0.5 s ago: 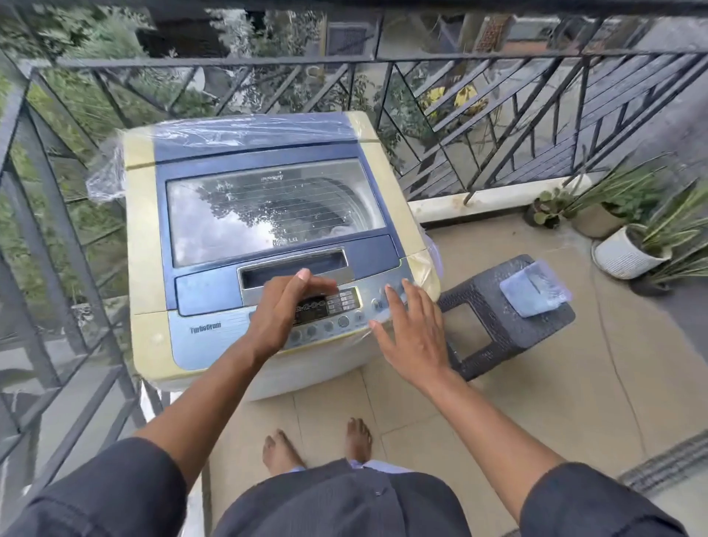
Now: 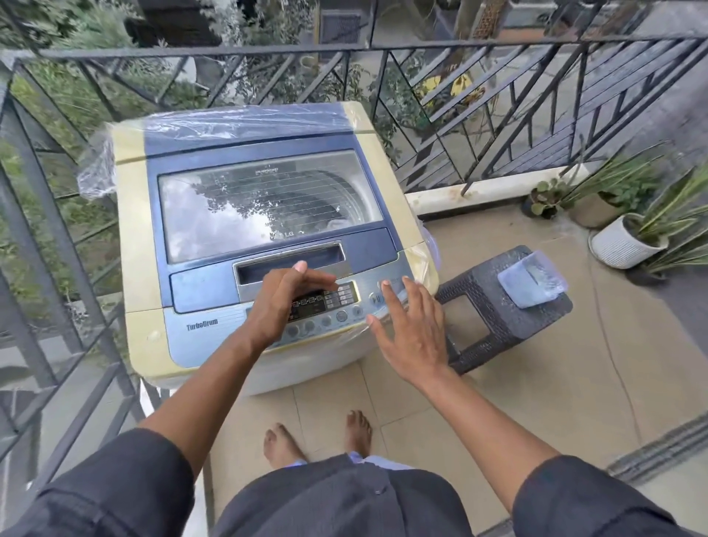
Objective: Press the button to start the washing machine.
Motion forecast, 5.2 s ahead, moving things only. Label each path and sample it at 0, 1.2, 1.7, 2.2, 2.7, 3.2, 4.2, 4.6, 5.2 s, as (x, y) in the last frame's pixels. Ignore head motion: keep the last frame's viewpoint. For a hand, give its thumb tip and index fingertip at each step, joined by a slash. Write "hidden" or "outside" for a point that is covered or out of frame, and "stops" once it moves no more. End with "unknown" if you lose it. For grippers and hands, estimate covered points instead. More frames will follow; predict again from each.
left hand: (302, 259)/(333, 281) (299, 262)/(330, 281) (287, 272)/(316, 284) (281, 270)/(312, 283) (282, 272)/(312, 284) (284, 272)/(314, 285) (327, 252)/(357, 269) (327, 252)/(355, 269) (290, 258)/(323, 276)
right hand: (372, 313)/(388, 285) (370, 320)/(380, 292) (321, 351)/(318, 322) (298, 369)/(300, 330) (295, 371)/(299, 329) (309, 368)/(311, 327) (382, 353)/(384, 294) (389, 362)/(389, 294) (388, 365)/(388, 296)

